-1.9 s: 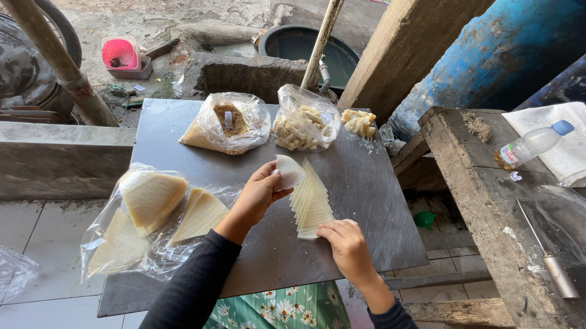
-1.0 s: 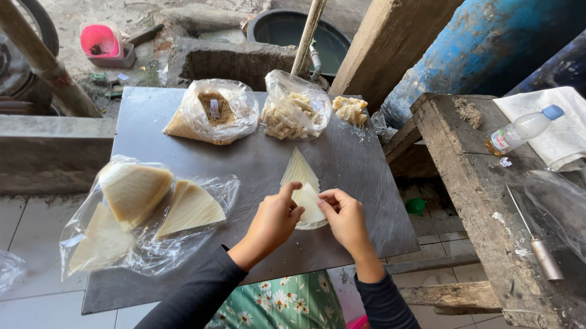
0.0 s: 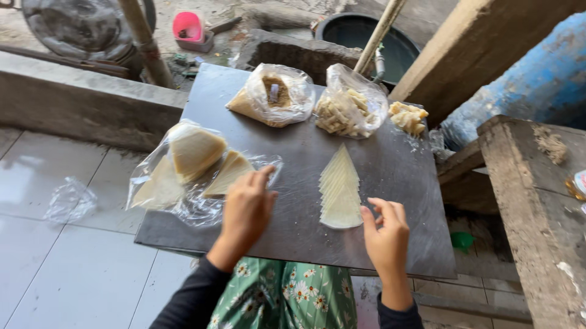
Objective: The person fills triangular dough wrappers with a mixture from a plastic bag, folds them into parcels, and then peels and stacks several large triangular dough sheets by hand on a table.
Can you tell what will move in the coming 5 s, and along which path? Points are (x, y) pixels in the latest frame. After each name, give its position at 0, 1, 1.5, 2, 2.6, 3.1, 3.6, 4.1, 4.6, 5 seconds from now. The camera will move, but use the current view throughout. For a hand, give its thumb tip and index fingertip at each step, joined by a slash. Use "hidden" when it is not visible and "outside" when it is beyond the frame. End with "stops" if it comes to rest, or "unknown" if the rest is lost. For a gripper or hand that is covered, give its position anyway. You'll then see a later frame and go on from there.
small stack of triangular dough wrappers: hidden (324, 268) (350, 310) (332, 291) (345, 288) (344, 286) (289, 239) (284, 209) (299, 200) (315, 198)
thin triangular dough wrapper: hidden hidden hidden hidden hidden (359, 273) (389, 185) (341, 196) (345, 203) (347, 205)
left hand: (274, 194)/(271, 167) (299, 270)/(319, 257) (326, 305)/(346, 312) (319, 282)/(335, 275) (350, 301)/(355, 278) (350, 301)/(354, 273) (281, 240)/(290, 228) (280, 213)/(284, 203) (296, 204)/(299, 192) (312, 200)/(317, 189)
right hand: (363, 209)/(371, 201) (348, 273)/(307, 273) (367, 306)/(368, 287) outside/(358, 306) (360, 304)/(360, 301) (374, 280)/(366, 274) (384, 199)/(383, 192) (347, 209)/(341, 201) (346, 220)/(340, 209) (344, 224)/(338, 213)

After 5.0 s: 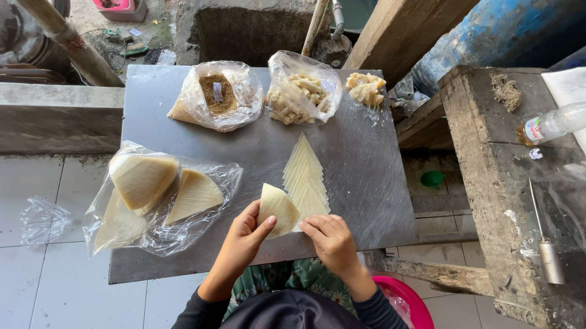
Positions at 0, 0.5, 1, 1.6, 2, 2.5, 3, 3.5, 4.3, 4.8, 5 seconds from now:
small stack of triangular dough wrappers: (277, 211) (287, 205) (286, 214) (257, 201) (263, 201) (265, 202) (290, 211) (297, 211) (298, 210) (291, 218) (282, 212)
thin triangular dough wrapper: (311, 210) (310, 198) hidden hidden hidden hidden hidden hidden hidden hidden hidden
thin triangular dough wrapper: hidden hidden hidden hidden hidden hidden hidden hidden hidden (297, 222) (319, 213)
left hand: (273, 216)/(279, 200) (265, 200)/(290, 197) (285, 220)/(289, 202) (257, 209)/(255, 190) (261, 211)/(260, 191) (264, 213)/(263, 191) (266, 206)/(293, 199) (292, 223)/(296, 202) (284, 214)/(297, 203) (298, 225)/(293, 204) (283, 216)/(281, 200)
right hand: (310, 231)/(302, 222) (288, 229)/(288, 220) (319, 208)/(316, 202) (314, 227)/(305, 216) (311, 233)/(299, 219) (310, 235)/(298, 222) (285, 243)/(288, 221) (302, 228)/(302, 226) (297, 232)/(297, 226) (299, 233)/(305, 227) (337, 207)/(338, 201)

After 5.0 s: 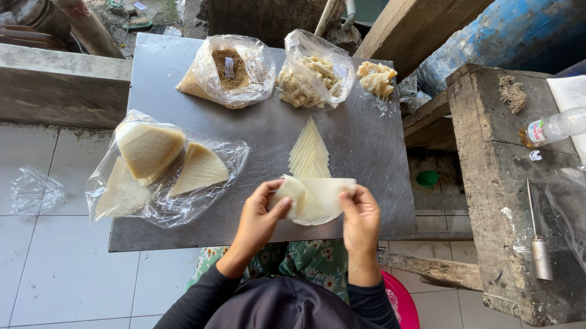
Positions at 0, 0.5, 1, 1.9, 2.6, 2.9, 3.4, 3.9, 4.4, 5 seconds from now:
small stack of triangular dough wrappers: (287, 196) (275, 190) (282, 192) (304, 197) (308, 199) (312, 202) (305, 198) (279, 183) (283, 188) (287, 189)
thin triangular dough wrapper: (330, 194) (314, 205) (317, 204) (318, 206) (318, 206) (318, 206) (318, 206) (318, 206) hidden hidden
thin triangular dough wrapper: hidden hidden hidden hidden hidden hidden (313, 205) (338, 183) (315, 208) (316, 208)
left hand: (289, 199)/(288, 183) (273, 193)/(270, 176) (280, 196)/(278, 180) (302, 215)/(300, 187) (303, 214)/(301, 187) (304, 218)/(307, 190) (305, 215)/(305, 186) (274, 197)/(268, 168) (278, 200)/(273, 172) (284, 202)/(279, 174)
right hand: (343, 193)/(344, 188) (319, 220)/(311, 212) (318, 225)/(309, 215) (304, 223)/(306, 214) (314, 218)/(311, 211) (322, 209)/(319, 210) (309, 218)/(315, 212) (341, 198)/(338, 194) (318, 228)/(309, 219) (316, 234)/(307, 226)

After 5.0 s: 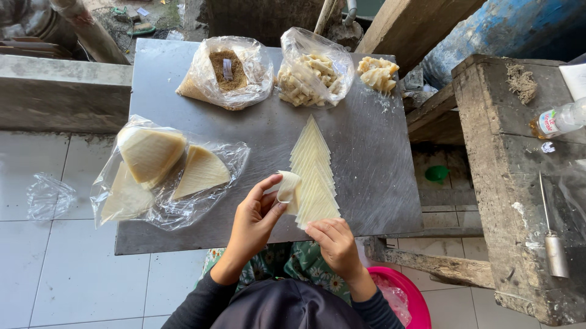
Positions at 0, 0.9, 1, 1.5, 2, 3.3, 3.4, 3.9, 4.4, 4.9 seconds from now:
small stack of triangular dough wrappers: (288, 190) (283, 212) (274, 205) (268, 214) (283, 216) (322, 229) (321, 226) (321, 232) (314, 238) (322, 232)
thin triangular dough wrapper: hidden (354, 200) (362, 192) (319, 219) (322, 222) hidden hidden hidden hidden hidden
left hand: (285, 204)/(280, 175) (277, 216)/(275, 194) (268, 213)/(265, 192) (259, 217)/(257, 196) (274, 218)/(272, 197) (314, 234)/(305, 207) (313, 235)/(306, 206) (314, 239)/(307, 209) (187, 282)/(178, 273) (220, 248)/(220, 247)
right hand: (319, 234)/(309, 227) (374, 213)/(367, 202) (381, 205)/(381, 200) (320, 239)/(314, 232) (315, 249)/(309, 239) (332, 220)/(337, 209) (331, 218)/(336, 211) (332, 223)/(335, 219) (374, 220)/(377, 211) (337, 254)/(338, 241)

